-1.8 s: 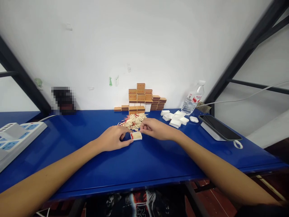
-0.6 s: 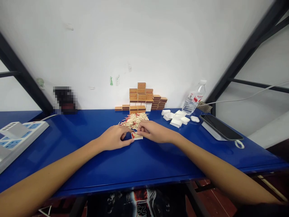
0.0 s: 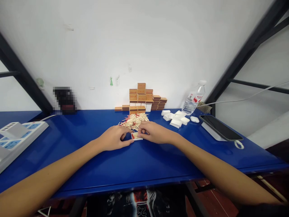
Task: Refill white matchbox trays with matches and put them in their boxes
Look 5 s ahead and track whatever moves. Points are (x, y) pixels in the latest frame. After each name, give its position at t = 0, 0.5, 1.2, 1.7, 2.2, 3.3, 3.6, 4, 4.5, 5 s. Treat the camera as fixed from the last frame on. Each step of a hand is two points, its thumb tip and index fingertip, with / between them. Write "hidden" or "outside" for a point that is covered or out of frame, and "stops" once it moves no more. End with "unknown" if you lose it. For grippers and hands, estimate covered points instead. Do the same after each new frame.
right hand: (138, 136)/(141, 136) (138, 134)/(142, 136) (139, 134)/(140, 135) (148, 123)/(151, 124) (148, 124)/(151, 125) (138, 134)/(140, 135) (136, 133)/(138, 134) (138, 133)/(138, 135) (137, 132)/(138, 134) (139, 134)/(142, 136)

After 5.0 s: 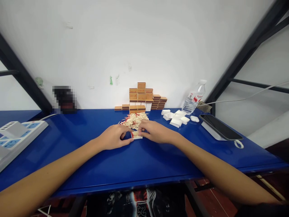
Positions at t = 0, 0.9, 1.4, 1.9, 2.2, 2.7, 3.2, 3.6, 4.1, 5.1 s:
right hand: (139, 134)/(141, 135) (135, 133)/(137, 133) (152, 113)/(154, 115) (146, 121)/(149, 122) (149, 119)/(152, 121) (145, 121)/(148, 124) (138, 133)/(141, 134) (136, 133)/(138, 133) stops

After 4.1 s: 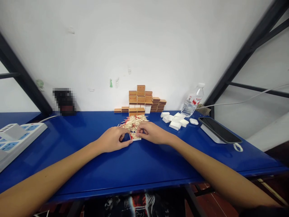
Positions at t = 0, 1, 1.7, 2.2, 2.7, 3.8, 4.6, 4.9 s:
right hand: (137, 135)/(139, 136) (137, 135)/(138, 135) (136, 138)/(137, 139) (138, 134)/(138, 136) (148, 124)/(149, 123) (150, 126)/(153, 129) (142, 129)/(143, 130) (141, 128)/(141, 127)

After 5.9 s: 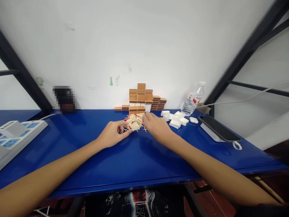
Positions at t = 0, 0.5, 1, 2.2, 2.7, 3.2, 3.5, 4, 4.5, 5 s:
white matchbox tray with matches: (134, 127) (135, 131) (136, 132) (137, 130) (138, 137) stops
left hand: (131, 131)/(129, 128) (131, 135)/(130, 130) (132, 136)/(132, 131) (133, 133)/(133, 128) (135, 140)/(136, 134) (133, 142)/(133, 138) stops
right hand: (144, 122)/(145, 121) (142, 127)/(143, 126) (140, 131)/(141, 131) (140, 129)/(139, 131) (152, 124)/(152, 125) (151, 126)/(151, 128) (148, 129)/(148, 130) stops

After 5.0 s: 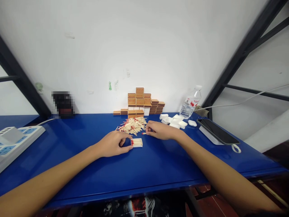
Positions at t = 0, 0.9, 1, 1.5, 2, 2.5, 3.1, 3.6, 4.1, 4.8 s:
red-tipped matchstick: hidden hidden hidden hidden hidden (147, 129) (148, 130) (135, 135) hidden hidden
right hand: (148, 133)/(148, 134) (139, 139)/(139, 141) (139, 139)/(139, 141) (138, 139)/(139, 139) (139, 141)/(140, 140) (152, 122)/(154, 124) (150, 129)/(149, 130) (138, 134)/(139, 136) (137, 135)/(136, 137) (154, 118)/(153, 120)

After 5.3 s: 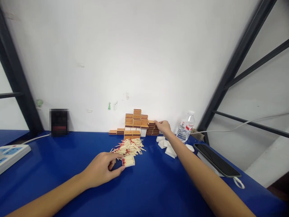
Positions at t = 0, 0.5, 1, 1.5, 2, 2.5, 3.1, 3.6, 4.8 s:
white matchbox tray with matches: (128, 161) (126, 152) (126, 148) (127, 147) (128, 147) (125, 145) hidden hidden hidden
brown matchbox sleeve: (152, 122) (149, 125) (135, 145) (137, 146) (137, 145) (135, 144) (106, 172) hidden (125, 166)
left hand: (123, 167)/(125, 159) (121, 159)/(122, 151) (122, 155)/(124, 147) (123, 154)/(124, 144) (123, 154)/(124, 145) (123, 153)/(123, 143) (123, 152)/(121, 143) (121, 159)/(111, 149) (124, 149)/(125, 169)
right hand: (155, 121)/(157, 126) (152, 122)/(154, 129) (140, 140)/(145, 149) (141, 142)/(143, 145) (141, 141)/(141, 142) (138, 144)/(136, 139) (125, 165)/(120, 154) (129, 164)/(127, 163) (123, 174)/(123, 156)

